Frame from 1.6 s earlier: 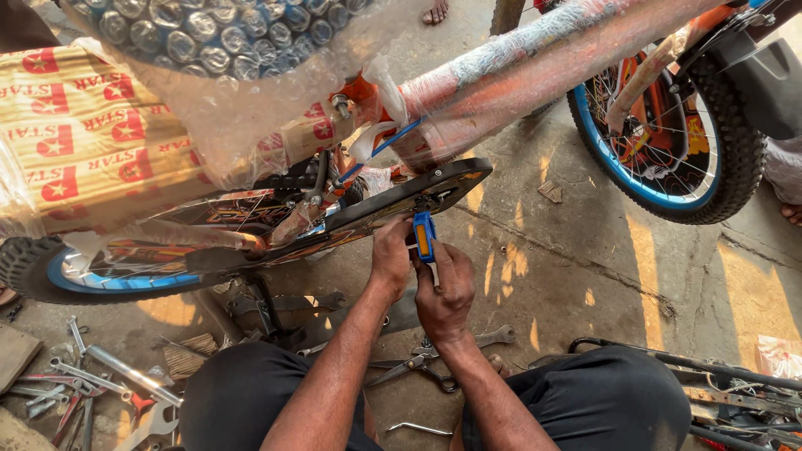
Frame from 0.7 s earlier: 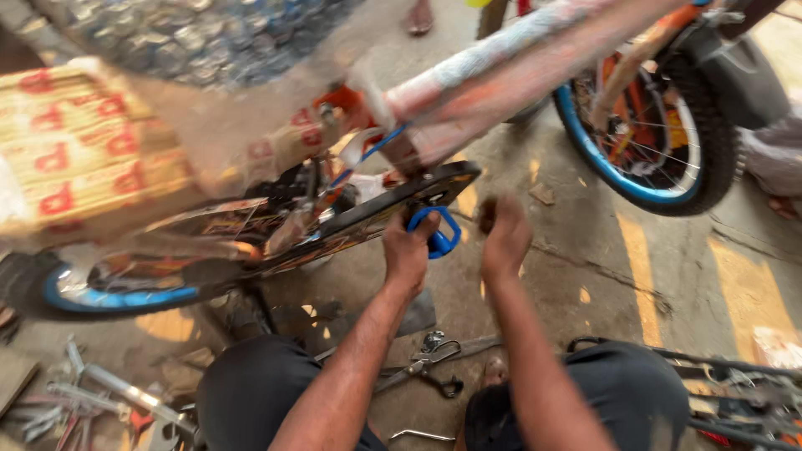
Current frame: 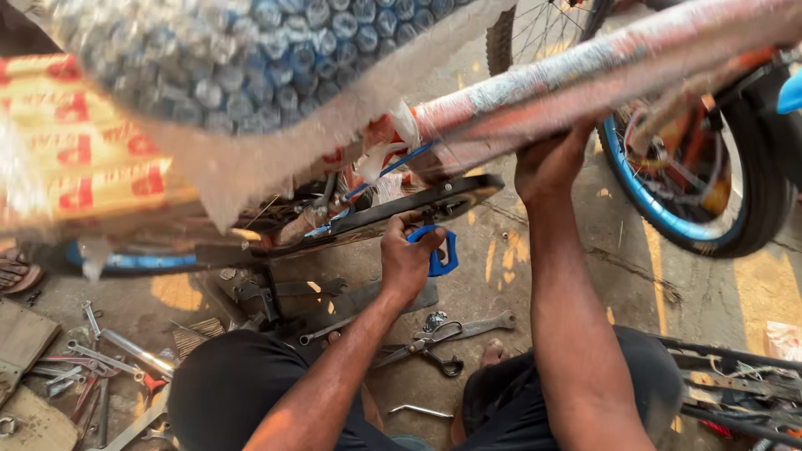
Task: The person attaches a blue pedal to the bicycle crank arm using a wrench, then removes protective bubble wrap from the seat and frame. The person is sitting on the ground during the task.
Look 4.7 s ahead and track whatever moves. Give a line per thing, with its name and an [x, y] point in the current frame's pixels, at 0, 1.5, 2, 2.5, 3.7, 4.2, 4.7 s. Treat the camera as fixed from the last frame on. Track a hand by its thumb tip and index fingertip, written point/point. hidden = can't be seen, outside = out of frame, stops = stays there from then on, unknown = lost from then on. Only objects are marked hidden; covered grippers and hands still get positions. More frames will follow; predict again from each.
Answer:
blue pedal: [437, 251] [444, 255] [445, 254] [448, 250] [444, 238] [435, 223] [431, 219]
wrapped orange bicycle: [420, 160] [406, 135] stops
left hand: [442, 229]/[426, 216] [449, 236]/[438, 211] [451, 237]/[441, 214] [452, 230]/[441, 205] [437, 216]/[431, 237] [407, 198]/[413, 208] [403, 199]/[411, 211]
right hand: [607, 115]/[573, 78] [443, 317]/[442, 313] [436, 275]/[439, 270] [473, 257]/[473, 247] [449, 256]/[451, 251] [457, 242]/[439, 236] [460, 227]/[449, 220]

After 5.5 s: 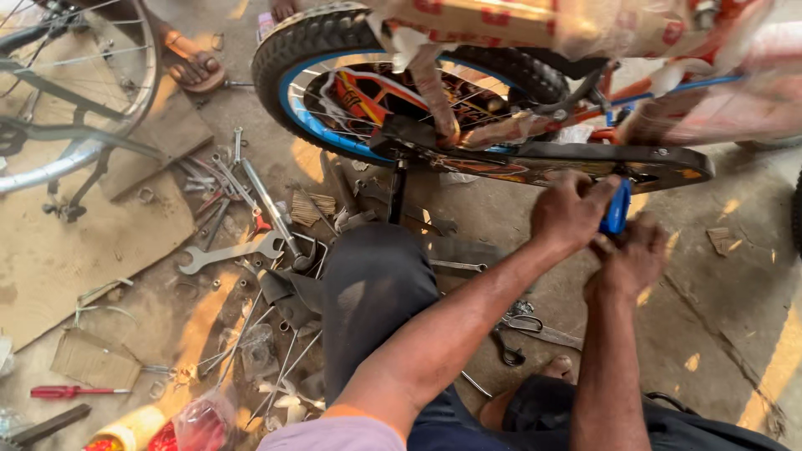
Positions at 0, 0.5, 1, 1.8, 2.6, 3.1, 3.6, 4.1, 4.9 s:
blue pedal: [614, 207] [598, 209] [600, 213] [590, 258] [599, 250] [595, 248] [590, 247] [587, 250] [583, 259]
long dark flat wrench: [411, 214] [411, 214] [411, 214] [606, 272] [797, 240] [609, 182] [760, 287] [528, 228] hidden
left hand: [617, 182]/[590, 193] [606, 192]/[573, 189] [615, 208]/[605, 212] [605, 256]/[583, 250] [608, 260]/[578, 239] [599, 268]/[579, 231] [599, 258]/[571, 248] [608, 260]/[575, 247] [579, 213]/[558, 207]
right hand: [646, 222]/[641, 215] [601, 227]/[584, 216] [442, 230]/[447, 211] [603, 286]/[608, 281] [748, 251]/[719, 228] [578, 194]/[585, 178] [744, 266]/[722, 262] [551, 243]/[549, 224] [519, 294]/[521, 285]

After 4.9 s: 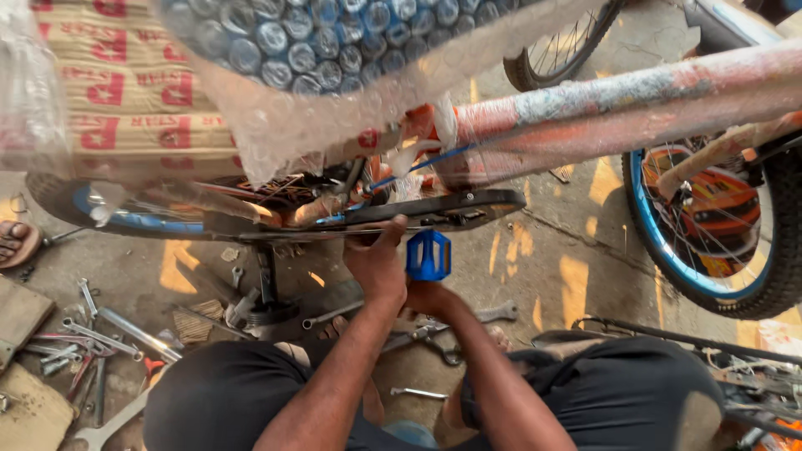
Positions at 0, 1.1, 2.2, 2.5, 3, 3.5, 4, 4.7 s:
blue pedal: [429, 256] [418, 238] [425, 251] [426, 249] [422, 252] [425, 250] stops
long dark flat wrench: hidden [418, 203] hidden hidden hidden [487, 245] [481, 230] [453, 237]
left hand: [405, 221]/[388, 222] [433, 238]/[426, 230] [437, 234]/[432, 240] [440, 240]/[426, 242] [436, 242]/[429, 242] [436, 239]/[425, 242] [434, 238]/[419, 238] [438, 237]/[425, 246]
right hand: [407, 306]/[409, 296] [426, 223]/[454, 179] [389, 272]/[393, 259] [382, 272]/[387, 263] [410, 273]/[417, 269] [456, 246]/[461, 250] [489, 249]/[479, 230] [433, 226]/[442, 222]

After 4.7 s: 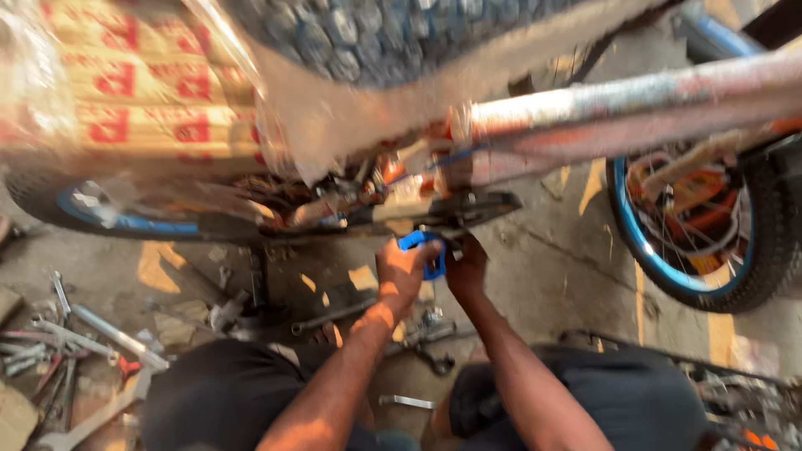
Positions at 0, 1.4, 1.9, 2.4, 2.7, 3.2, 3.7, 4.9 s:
blue pedal: [425, 253] [422, 244] [419, 242] [416, 240] [414, 247] [403, 254] [400, 244] [397, 240]
long dark flat wrench: [451, 244] [542, 228] [461, 200] [470, 229] [495, 234] [463, 238] [455, 238] [471, 224]
left hand: [437, 245]/[423, 252] [434, 240]/[418, 237] [440, 244]/[426, 233] [430, 244]/[409, 246] [423, 248]/[405, 247] [413, 247]/[399, 244] [408, 245]/[390, 238] [410, 245]/[406, 244]
right hand: [432, 233]/[440, 229] [503, 230]/[500, 230] [449, 235]/[453, 226] [467, 233]/[483, 228] [475, 239]/[490, 232] [455, 246]/[476, 241] [447, 236]/[463, 227] [469, 230]/[472, 222]

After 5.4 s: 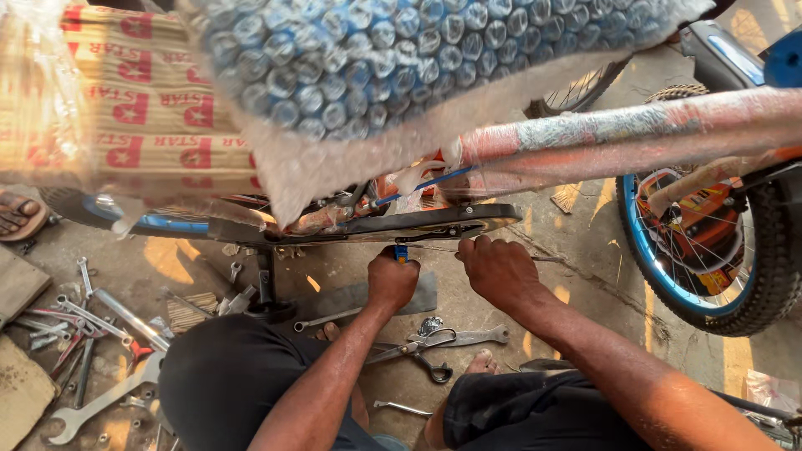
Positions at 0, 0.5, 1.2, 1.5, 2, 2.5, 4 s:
blue pedal: [401, 254] [402, 255] [398, 252] [400, 255] [399, 248] [404, 250] [426, 266]
long dark flat wrench: [479, 253] [470, 251] [454, 250] [448, 239] [453, 246] [472, 258] [488, 251]
left hand: [410, 260]/[405, 260] [409, 264]/[403, 264] [407, 262]/[397, 258] [406, 264]/[395, 259] [412, 257]/[401, 256] [420, 257]/[409, 255] [438, 271]/[413, 264]
right hand: [463, 257]/[476, 254] [457, 254]/[470, 254] [443, 253]/[462, 248] [441, 250]/[458, 244] [443, 245]/[457, 239] [480, 264]/[477, 258] [472, 254]/[484, 254]

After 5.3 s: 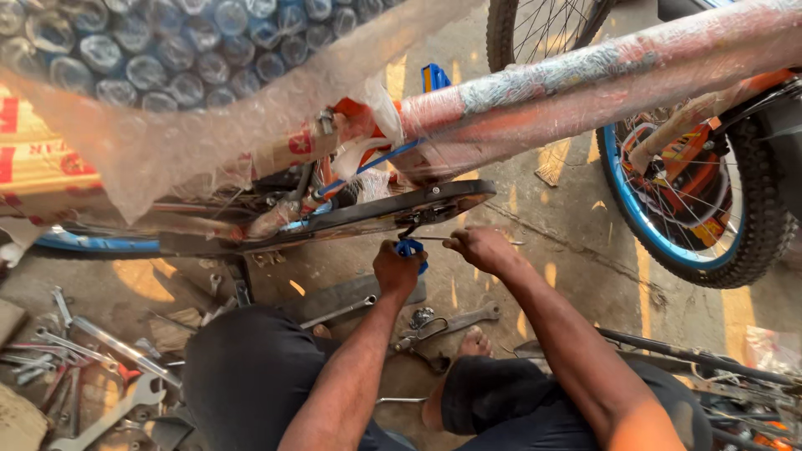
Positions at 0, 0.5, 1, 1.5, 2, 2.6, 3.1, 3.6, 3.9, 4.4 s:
blue pedal: [411, 253] [411, 250] [407, 250] [407, 250] [402, 244] [403, 248] [407, 261] [403, 253] [403, 253] [396, 293]
long dark flat wrench: [464, 241] [461, 228] [443, 219] [456, 226] [448, 226] [513, 265] [511, 302] stops
left hand: [424, 253]/[402, 250] [422, 252]/[400, 250] [422, 252]/[398, 250] [417, 251]/[398, 251] [413, 240]/[390, 237] [423, 241]/[393, 233] [408, 222]/[393, 195] [259, 147]/[244, 142] [383, 210]/[371, 193] [410, 199]/[405, 171]
right hand: [441, 237]/[454, 237] [441, 237]/[458, 235] [438, 244]/[444, 224] [437, 235]/[442, 218] [436, 227]/[440, 196] [445, 241]/[458, 235] [393, 252]/[407, 250] [385, 262]/[400, 257] [384, 263]/[415, 263] [415, 198]/[416, 182]

